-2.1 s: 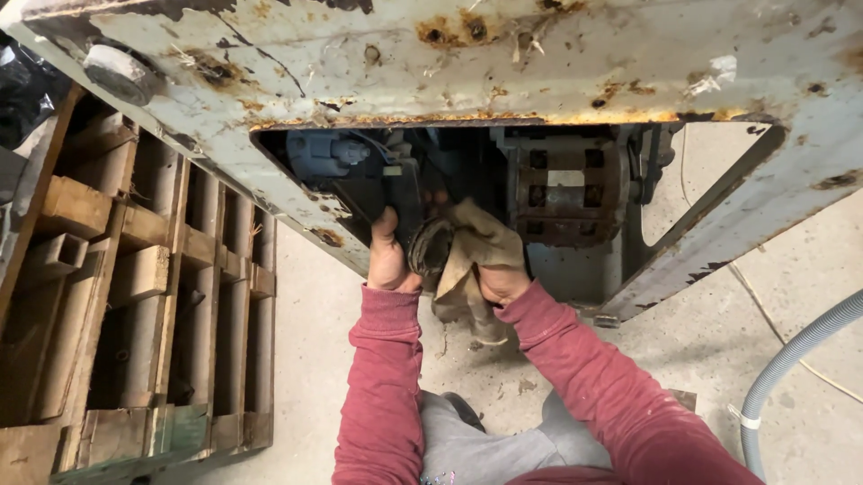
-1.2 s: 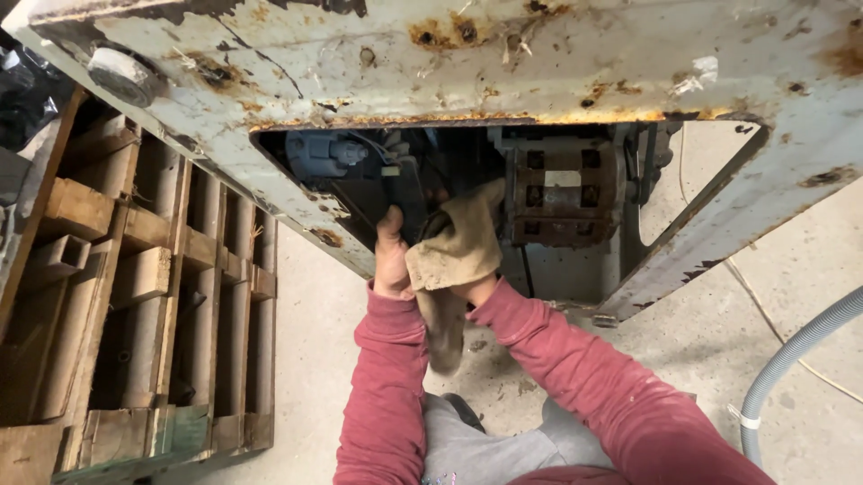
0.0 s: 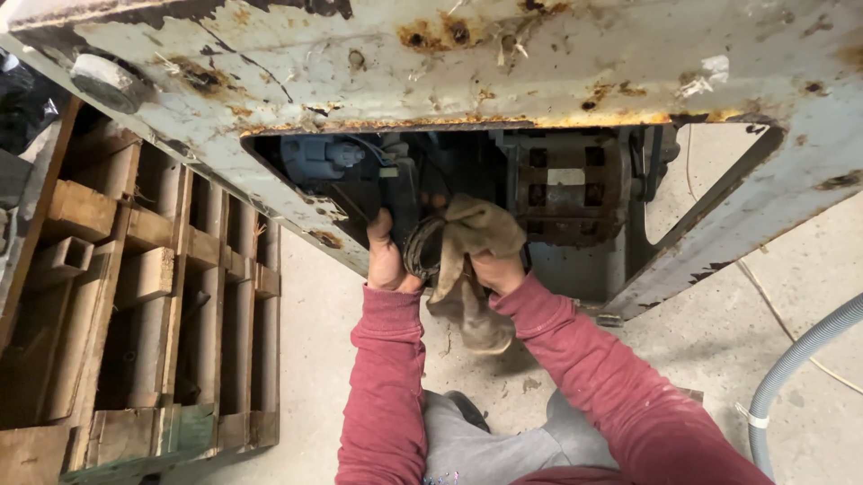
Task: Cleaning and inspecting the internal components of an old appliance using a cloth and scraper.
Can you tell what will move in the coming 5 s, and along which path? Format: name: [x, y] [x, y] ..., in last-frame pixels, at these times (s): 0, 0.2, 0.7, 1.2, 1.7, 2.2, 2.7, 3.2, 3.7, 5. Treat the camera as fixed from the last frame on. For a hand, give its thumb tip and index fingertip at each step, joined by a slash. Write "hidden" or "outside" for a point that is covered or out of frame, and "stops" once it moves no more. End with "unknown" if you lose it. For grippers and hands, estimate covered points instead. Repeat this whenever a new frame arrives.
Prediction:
dirty tan cloth: [473, 249] [467, 243] [467, 252] [454, 241] [469, 258] [465, 253] [459, 244] [456, 261] [475, 267] [454, 270]
black rubber hose with metal clamp: [411, 226] [411, 227] [416, 221] [414, 208] [420, 215] [417, 206] [413, 201] [412, 200] [418, 210] [410, 205]
left hand: [381, 211]/[421, 193] [386, 209]/[423, 192] [393, 209]/[428, 186] [394, 202]/[431, 183] [402, 207]/[430, 187] [415, 209]/[416, 187] [417, 207]/[413, 183] [418, 211]/[417, 193] [413, 213]/[416, 193] [422, 211]/[404, 197]
right hand: [451, 239]/[452, 220] [452, 231]/[451, 216] [429, 265]/[440, 209] [430, 227]/[436, 206] [458, 220]/[451, 202] [453, 247]/[446, 228] [449, 228]/[441, 200] [442, 206]/[437, 203] [488, 232]/[465, 241] [439, 207]/[431, 207]

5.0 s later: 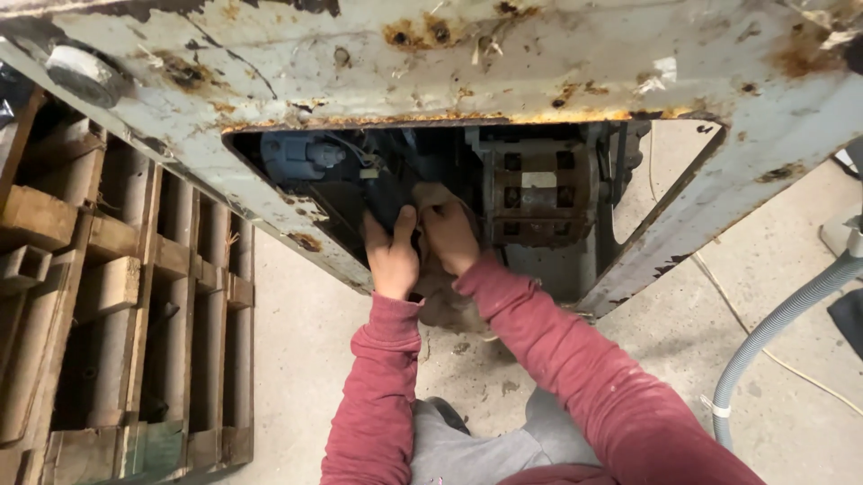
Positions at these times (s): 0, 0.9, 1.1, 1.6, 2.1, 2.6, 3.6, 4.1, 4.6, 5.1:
dirty tan cloth: [438, 269] [435, 246] [439, 250] [442, 254] [445, 252] [457, 274] [446, 294] [469, 265] [458, 255] [449, 258]
left hand: [407, 211]/[388, 198] [396, 207]/[393, 196] [395, 206]/[395, 194] [389, 205]/[396, 186] [394, 206]/[383, 187] [404, 210]/[384, 182] [392, 208]/[386, 181] [389, 208]/[384, 177] [412, 203]/[395, 175] [418, 204]/[392, 177]
right hand: [422, 209]/[415, 208] [423, 250]/[421, 223] [422, 262]/[423, 243] [421, 276]/[414, 258] [423, 272]/[420, 257] [487, 240]/[463, 286] [442, 257]/[430, 255] [469, 274]/[464, 276] [444, 250]/[444, 249] [447, 225]/[445, 236]

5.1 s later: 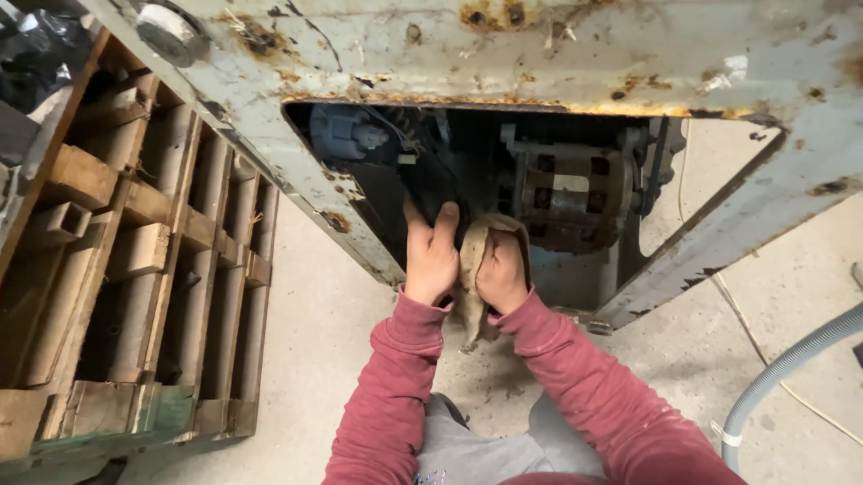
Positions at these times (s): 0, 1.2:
right hand: [476, 231]/[472, 242] [458, 275]/[458, 250]

